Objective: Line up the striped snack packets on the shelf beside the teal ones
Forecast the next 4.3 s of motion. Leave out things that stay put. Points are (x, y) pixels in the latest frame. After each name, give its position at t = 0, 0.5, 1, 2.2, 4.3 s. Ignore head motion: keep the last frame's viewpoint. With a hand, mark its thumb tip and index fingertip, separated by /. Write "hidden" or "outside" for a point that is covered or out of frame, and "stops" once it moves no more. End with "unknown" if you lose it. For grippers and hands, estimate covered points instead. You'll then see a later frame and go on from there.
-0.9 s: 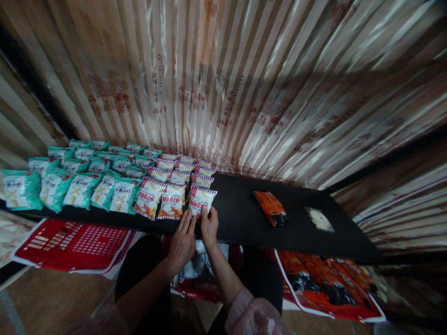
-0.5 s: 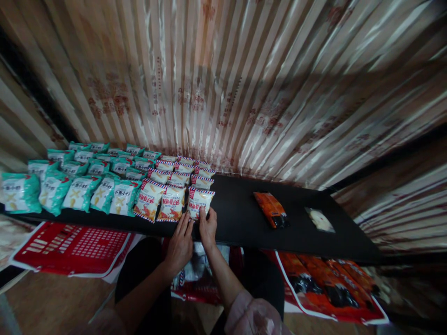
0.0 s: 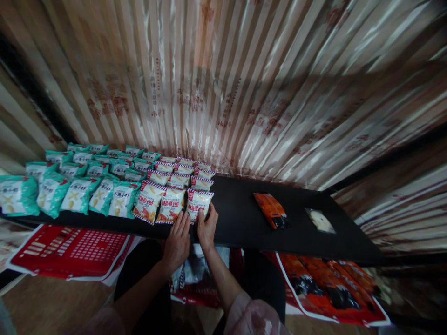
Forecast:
left hand: (187, 235)/(191, 218) (188, 232)/(191, 215) (186, 233)/(189, 216) (185, 232)/(190, 216) (190, 218)/(191, 204)
right hand: (203, 210)/(209, 204) (201, 211)/(205, 204) (204, 210)/(205, 204) (202, 211)/(209, 203) (212, 197)/(214, 190)

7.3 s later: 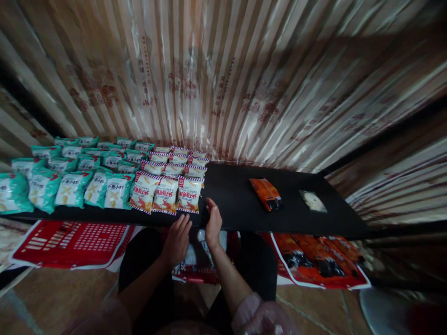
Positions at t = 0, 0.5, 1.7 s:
left hand: (186, 237)/(193, 223) (189, 265)/(196, 247) (186, 259)/(190, 244)
right hand: (216, 208)/(209, 200) (206, 239)/(200, 235) (211, 250)/(207, 244)

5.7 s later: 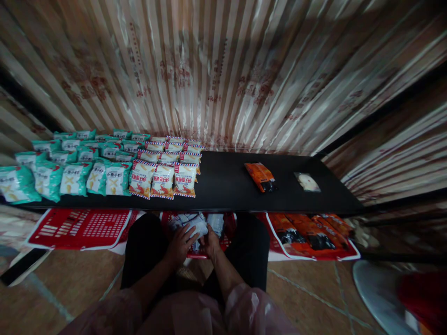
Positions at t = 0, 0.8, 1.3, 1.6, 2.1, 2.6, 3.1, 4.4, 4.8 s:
striped snack packet: (198, 228) (195, 232) (195, 231) (194, 231) (193, 231) (191, 231) (194, 230) (203, 226) (206, 224)
left hand: (187, 245)/(199, 235) (185, 246)/(195, 233) (185, 241)/(195, 231) (185, 239)/(196, 229) (187, 236)/(196, 225) (191, 232)/(195, 222) (197, 225)/(196, 219) (201, 223)/(200, 222) (204, 230)/(199, 218)

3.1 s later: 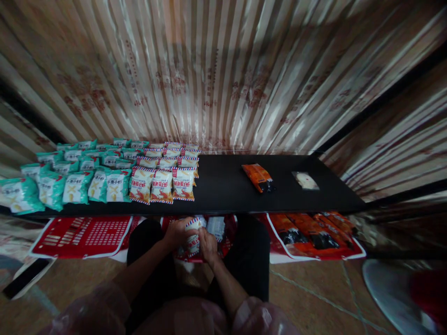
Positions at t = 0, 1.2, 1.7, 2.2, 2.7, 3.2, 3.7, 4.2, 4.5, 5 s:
striped snack packet: (193, 234) (203, 229) (206, 227) (205, 216) (214, 195) (221, 178) (220, 168) (216, 158) (214, 154) (210, 151)
left hand: (196, 228)/(196, 222) (200, 226)/(199, 225) (203, 233)/(198, 221) (200, 220)/(197, 209) (208, 197)/(207, 190) (213, 179)/(211, 178) (212, 173)/(209, 169) (214, 170)/(211, 164) (213, 166)/(210, 160) (212, 162)/(207, 159)
right hand: (200, 228)/(196, 235) (214, 225)/(204, 227) (216, 223)/(205, 225) (214, 221)/(205, 216) (217, 200)/(214, 200) (221, 186)/(220, 183) (221, 175)/(220, 174) (219, 165)/(218, 166) (216, 161)/(217, 159) (214, 157)/(215, 157)

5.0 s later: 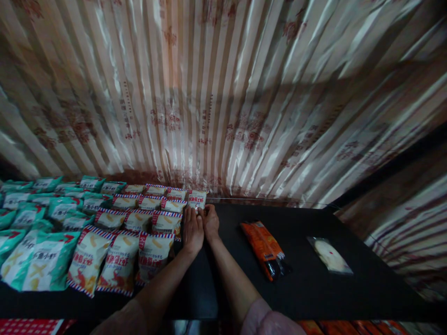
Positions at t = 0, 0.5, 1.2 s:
left hand: (198, 217)/(194, 210) (199, 218)/(195, 210) (201, 248)/(205, 243)
right hand: (202, 210)/(204, 207) (202, 213)/(204, 208) (206, 244)/(202, 234)

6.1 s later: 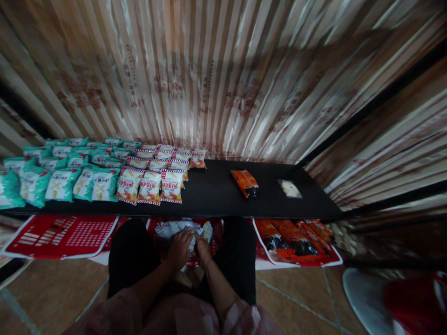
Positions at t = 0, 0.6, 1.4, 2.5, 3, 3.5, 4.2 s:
striped snack packet: (190, 240) (191, 239) (190, 242) (199, 236) (203, 232) (204, 228) (200, 221)
left hand: (188, 252)/(195, 235) (193, 243)/(196, 233) (194, 239)/(197, 234) (200, 230)/(199, 227) (202, 234)/(200, 224) (199, 229)/(199, 221) (196, 218)/(196, 214)

